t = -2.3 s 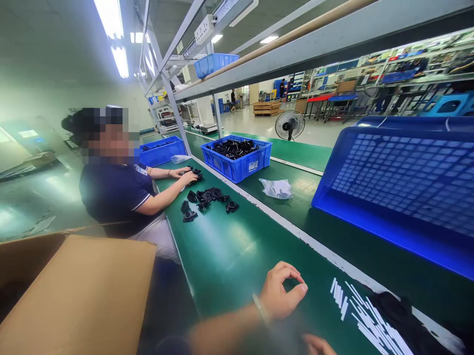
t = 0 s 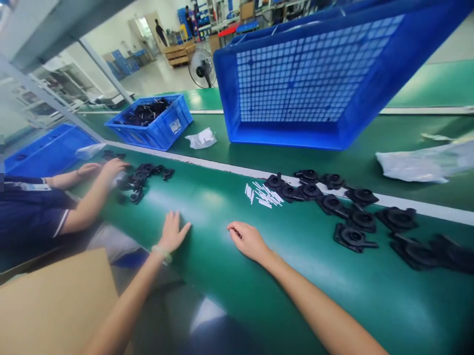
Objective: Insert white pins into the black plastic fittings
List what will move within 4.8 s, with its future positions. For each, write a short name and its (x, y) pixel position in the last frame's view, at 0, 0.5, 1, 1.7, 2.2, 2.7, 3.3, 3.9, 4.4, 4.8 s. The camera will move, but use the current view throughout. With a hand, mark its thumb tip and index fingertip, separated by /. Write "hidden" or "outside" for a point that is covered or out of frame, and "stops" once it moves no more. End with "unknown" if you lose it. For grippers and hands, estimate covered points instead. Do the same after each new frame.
black plastic fitting: (276, 182) (276, 181) (212, 178) (208, 186) (207, 185) (214, 193) (219, 199) (231, 199) (202, 188) (202, 188)
white pin: hidden hidden hidden (241, 185) (224, 193) (226, 194) (229, 195) (246, 212) (210, 203) (231, 190)
left hand: (186, 221)/(176, 211) (279, 182)/(276, 179) (209, 175)/(213, 174) (199, 184)/(203, 180) (198, 185)/(203, 182) (205, 186)/(209, 186) (213, 189)/(220, 189) (222, 191)/(231, 191) (199, 186)/(205, 184) (198, 185)/(205, 182)
right hand: (231, 230)/(226, 231) (233, 231)/(228, 232) (248, 211)/(245, 210) (244, 184)/(247, 184) (224, 189)/(224, 190) (224, 196)/(226, 200) (230, 194)/(227, 197) (245, 208)/(242, 213) (207, 199)/(206, 204) (225, 187)/(222, 188)

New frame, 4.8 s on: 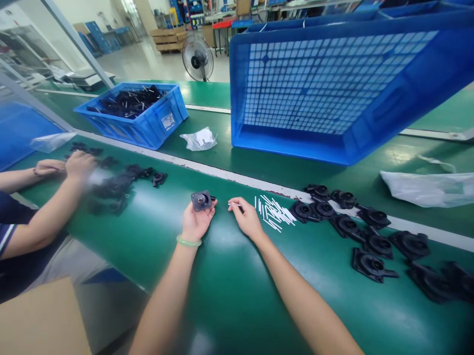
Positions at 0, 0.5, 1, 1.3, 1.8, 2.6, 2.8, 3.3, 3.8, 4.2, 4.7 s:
black plastic fitting: (202, 201) (222, 211) (230, 215) (230, 216) (233, 218) (220, 206) (207, 200) (209, 200) (232, 222) (220, 231) (222, 238)
white pin: (239, 207) (242, 220) (242, 219) (238, 220) (235, 216) (230, 209) (216, 196) hidden hidden hidden hidden
left hand: (199, 199)/(207, 195) (218, 205)/(221, 209) (226, 209)/(230, 212) (226, 209)/(230, 213) (231, 213)/(234, 214) (219, 208)/(220, 207) (207, 206)/(205, 200) (213, 208)/(211, 199) (232, 217)/(232, 210) (203, 199)/(205, 198) (224, 208)/(219, 197)
right hand: (233, 203)/(228, 204) (239, 220)/(235, 218) (238, 219)/(235, 217) (237, 219)/(233, 221) (237, 222)/(235, 230) (243, 220)/(237, 213) (244, 221)/(237, 213) (244, 220)/(237, 212) (230, 228)/(232, 208) (220, 243)/(220, 225) (223, 248)/(222, 233)

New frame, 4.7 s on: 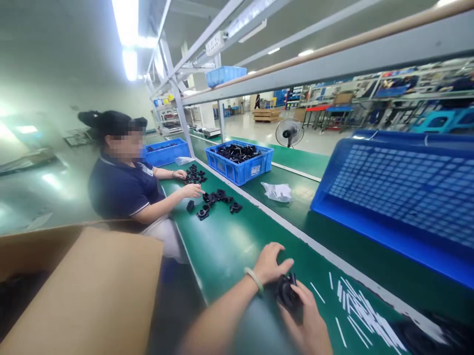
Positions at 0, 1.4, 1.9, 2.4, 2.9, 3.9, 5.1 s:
black plastic fitting: outside outside outside outside outside outside (303, 278)
left hand: (292, 264)/(289, 251) outside outside/(341, 335) outside/(343, 333) (320, 349)/(342, 327) outside (297, 262)/(315, 273)

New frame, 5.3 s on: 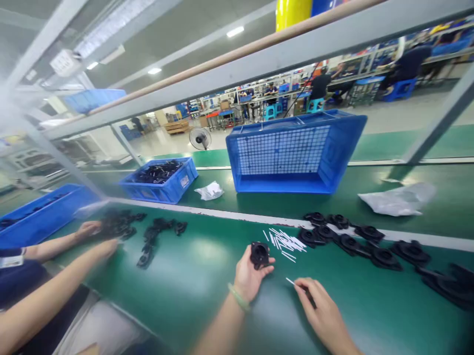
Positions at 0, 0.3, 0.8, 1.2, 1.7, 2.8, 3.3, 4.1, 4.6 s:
black plastic fitting: (259, 255) (279, 277) (281, 278) (286, 284) (288, 286) (291, 289) (286, 283) (285, 285) (285, 280)
white pin: (290, 281) (300, 284) (297, 280) (294, 281) (297, 283) (298, 284) (296, 280) (294, 282) (296, 287)
left hand: (251, 246)/(262, 246) (273, 262)/(279, 262) (280, 269)/(282, 269) (285, 273)/(284, 275) (287, 274)/(286, 276) (287, 275)/(287, 280) (283, 271)/(285, 275) (287, 276)/(288, 274) (294, 285)/(289, 277)
right hand: (296, 289)/(294, 288) (306, 283)/(303, 283) (300, 283)/(298, 280) (300, 283)/(297, 280) (302, 284)/(298, 283) (304, 283)/(300, 284) (303, 284)/(295, 280) (302, 286)/(294, 287) (301, 290)/(293, 294)

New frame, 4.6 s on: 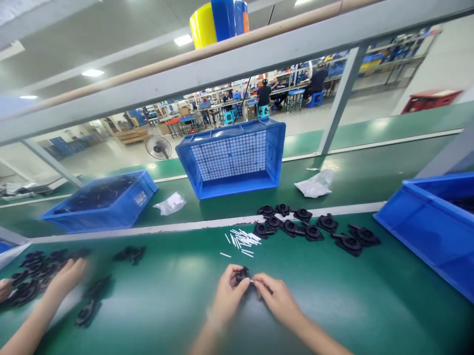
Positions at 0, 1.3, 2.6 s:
black plastic fitting: (243, 277) (247, 282) (234, 283)
left hand: (249, 280)/(246, 274) (249, 281)/(248, 279) (242, 290)/(231, 262)
right hand: (255, 283)/(251, 288) (255, 286)/(254, 296) (255, 285)/(249, 278)

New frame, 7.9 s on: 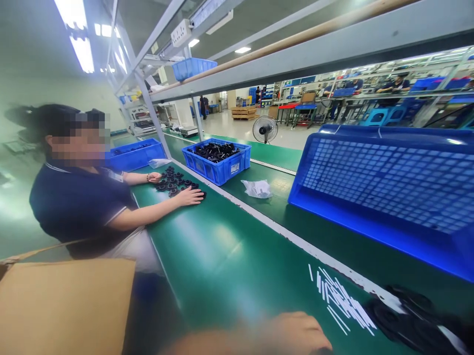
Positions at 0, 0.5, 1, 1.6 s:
left hand: outside/(326, 354) outside outside outside

